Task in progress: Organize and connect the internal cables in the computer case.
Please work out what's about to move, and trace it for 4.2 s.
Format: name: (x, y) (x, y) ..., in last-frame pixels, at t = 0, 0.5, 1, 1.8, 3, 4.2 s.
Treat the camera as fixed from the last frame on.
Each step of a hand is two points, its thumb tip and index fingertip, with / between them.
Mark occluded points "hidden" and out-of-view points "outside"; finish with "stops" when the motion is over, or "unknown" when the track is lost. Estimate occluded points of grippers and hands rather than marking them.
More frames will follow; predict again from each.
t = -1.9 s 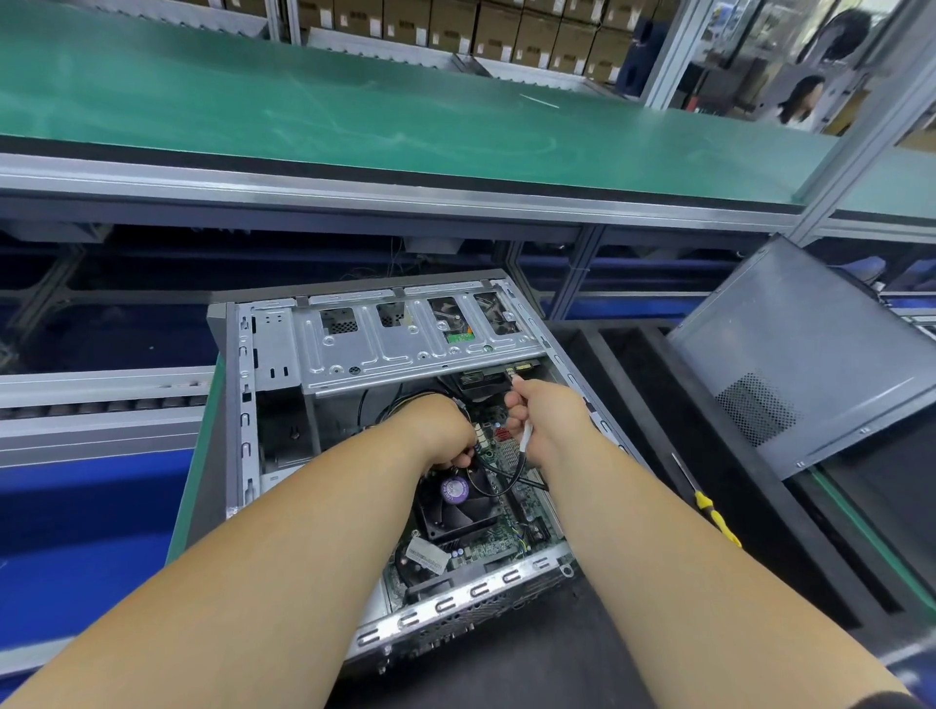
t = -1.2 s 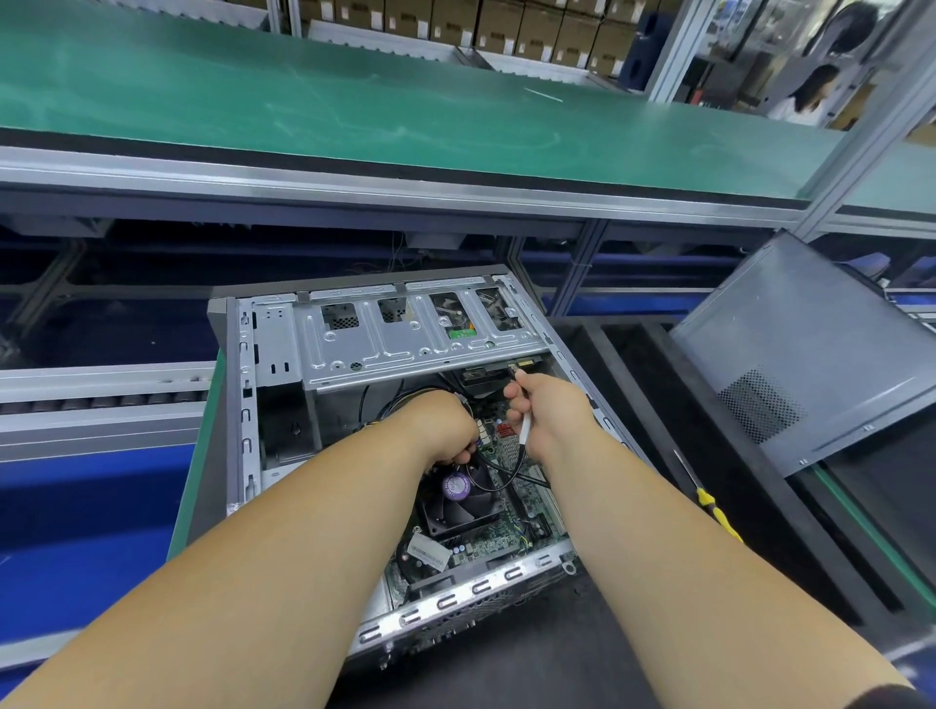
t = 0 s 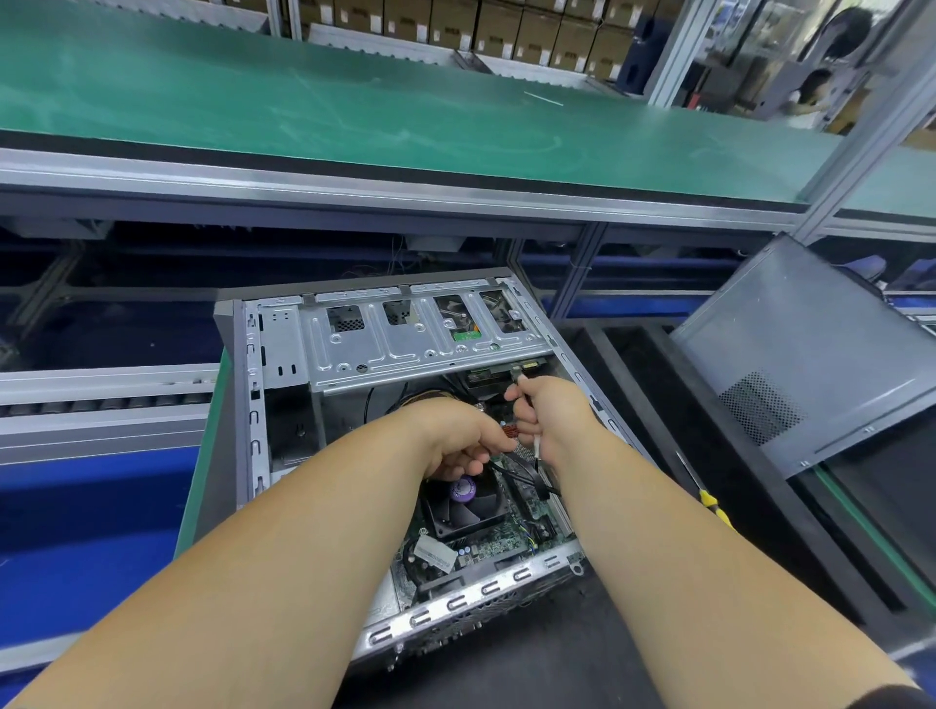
black SATA data cable with white label: (537, 453) (537, 451) (538, 454) (520, 401) (519, 395) (517, 379)
left hand: (516, 447)/(497, 450) (519, 444)/(501, 448) (519, 442)/(501, 444) (522, 437)/(519, 427) (446, 411)/(442, 415) (420, 432)/(415, 439)
right hand: (522, 381)/(509, 398) (522, 376)/(517, 395) (522, 376)/(517, 394) (530, 368)/(523, 360) (511, 435)/(507, 441) (530, 421)/(525, 426)

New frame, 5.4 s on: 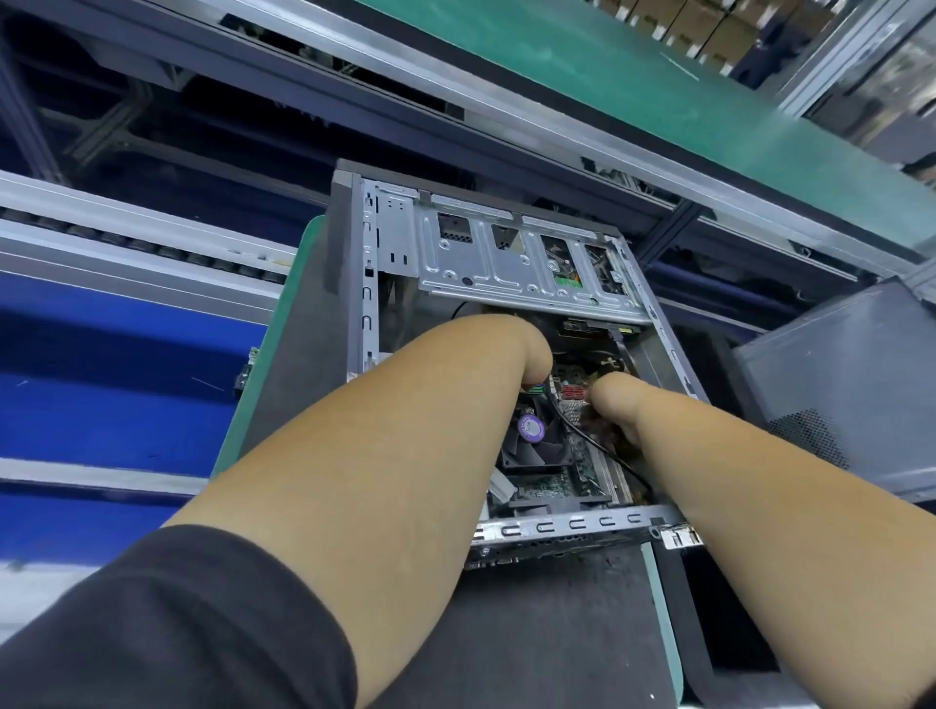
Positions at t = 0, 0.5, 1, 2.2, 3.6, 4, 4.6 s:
right hand: (594, 396)/(588, 405) (597, 386)/(597, 377) (603, 382)/(597, 353) (607, 391)/(595, 381) (589, 399)/(590, 398) (587, 394)/(591, 398) (581, 393)/(583, 396)

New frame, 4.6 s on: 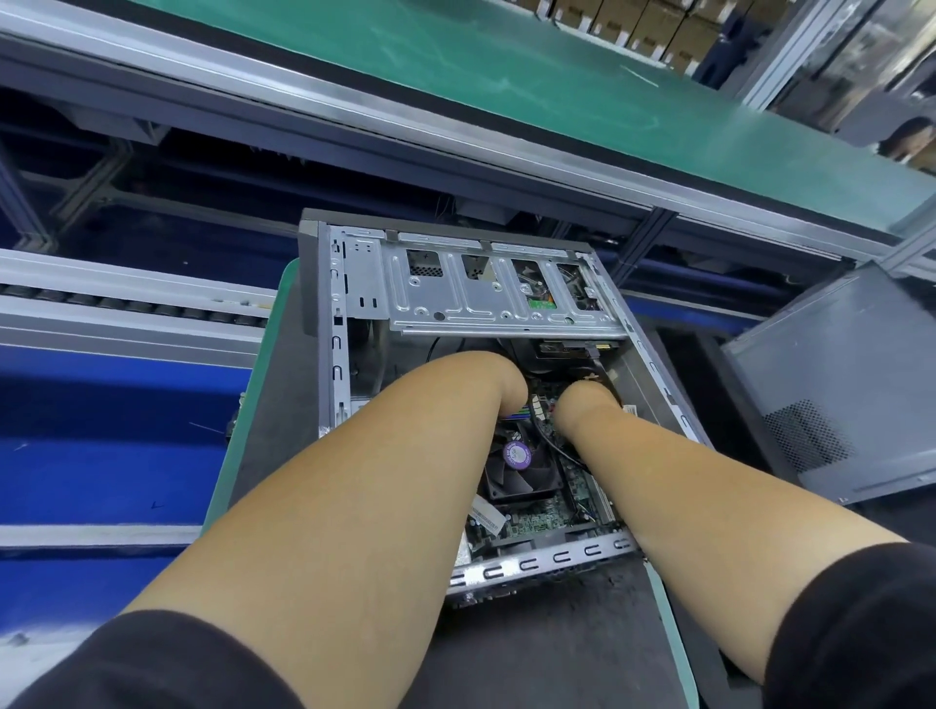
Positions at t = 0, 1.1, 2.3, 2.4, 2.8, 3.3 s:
black SATA data cable with white label: (605, 380) (665, 439) hidden hidden hidden hidden
black bundled SATA power cable: hidden (738, 510) (702, 477) (728, 470) (900, 446) outside
left hand: (490, 394)/(487, 410) (641, 358)/(644, 376) (749, 409)/(776, 411) (764, 410)/(790, 412) (800, 388)/(796, 375) (865, 262)/(879, 285)
right hand: (567, 411)/(570, 412) (750, 362)/(747, 370) (673, 455)/(649, 428) (690, 456)/(662, 422) (797, 408)/(780, 392) (852, 330)/(848, 315)

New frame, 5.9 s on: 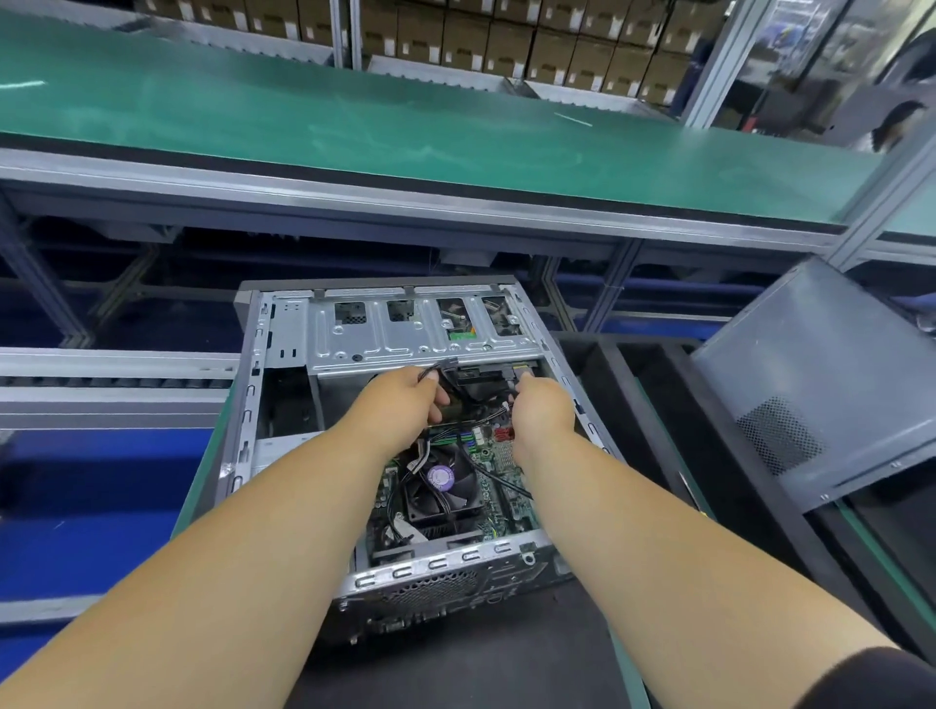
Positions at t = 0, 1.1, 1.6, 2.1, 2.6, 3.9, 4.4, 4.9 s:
black bundled SATA power cable: (465, 421) (461, 422) (460, 414) (462, 410) (460, 412) (434, 415) (434, 394) (404, 426)
left hand: (428, 369)/(442, 400) (430, 372)/(444, 403) (433, 373)/(447, 404) (432, 374)/(447, 407) (431, 376)/(446, 408) (418, 401)/(416, 406) (440, 387)/(426, 367) (344, 390)/(345, 395)
right hand: (559, 378)/(548, 357) (522, 376)/(506, 386) (516, 363)/(499, 379) (519, 361)/(500, 378) (513, 359)/(497, 382) (466, 376)/(470, 333) (450, 391)/(450, 380) (433, 399)/(412, 390)

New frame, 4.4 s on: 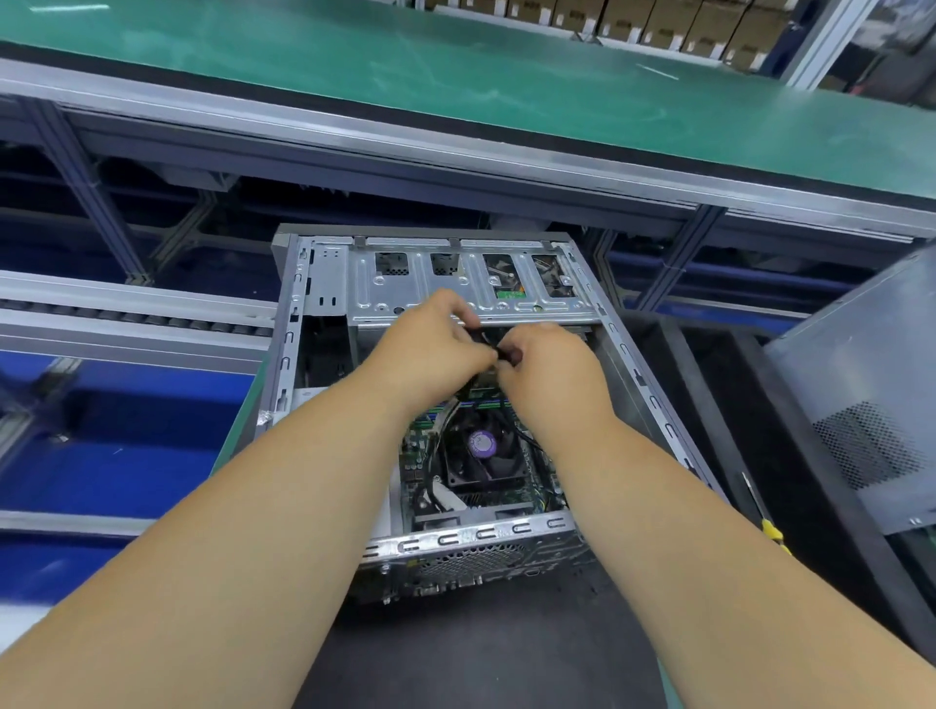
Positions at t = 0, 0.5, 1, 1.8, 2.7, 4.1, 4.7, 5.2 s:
black bundled SATA power cable: (484, 358) (446, 390) (452, 396) (489, 371) (482, 368) (488, 363) stops
left hand: (492, 351)/(478, 328) (388, 345)/(389, 350) (407, 376)/(404, 387) (473, 390)/(468, 363) (461, 360)/(472, 357) (442, 361)/(454, 370) (449, 365)/(458, 373) (449, 364)/(456, 372)
right hand: (500, 357)/(501, 346) (479, 365)/(458, 353) (478, 370)/(465, 351) (509, 389)/(500, 382) (520, 402)/(504, 398) (527, 397)/(506, 388) (522, 399)/(505, 381) (521, 397)/(506, 394)

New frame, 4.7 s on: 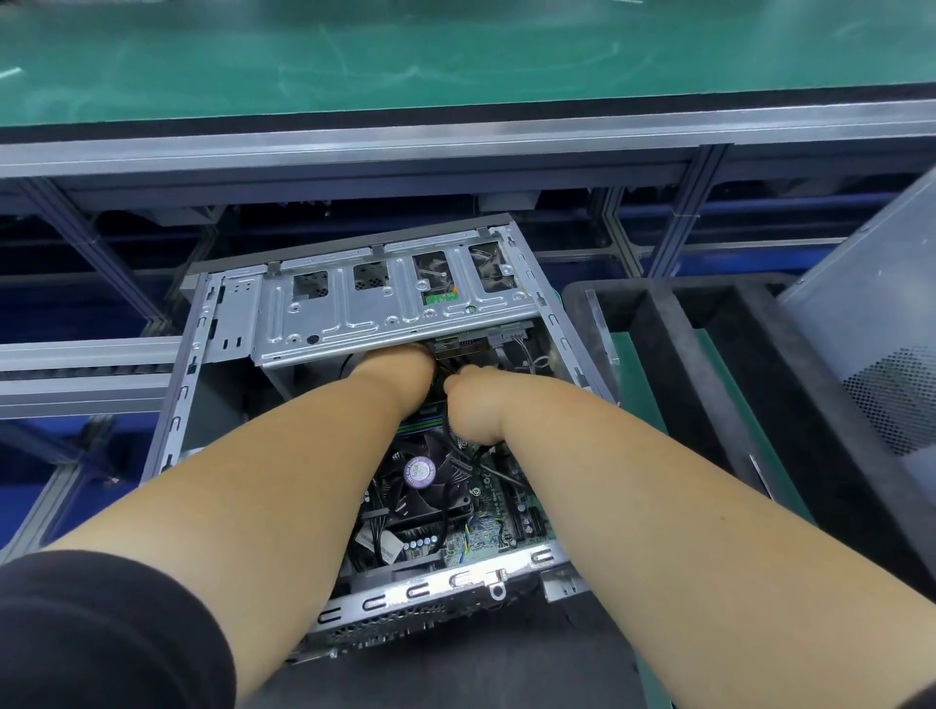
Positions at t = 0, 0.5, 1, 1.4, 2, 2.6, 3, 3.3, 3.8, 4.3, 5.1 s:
black bundled SATA power cable: (440, 377) (440, 376) (424, 391) (415, 420) stops
left hand: (398, 382)/(408, 389) (398, 381)/(409, 387) (423, 418)/(429, 390) (321, 456)/(340, 422) outside unknown
right hand: (471, 411)/(459, 390) (466, 411)/(456, 406) (454, 397)/(442, 407) (447, 377)/(404, 334) outside unknown

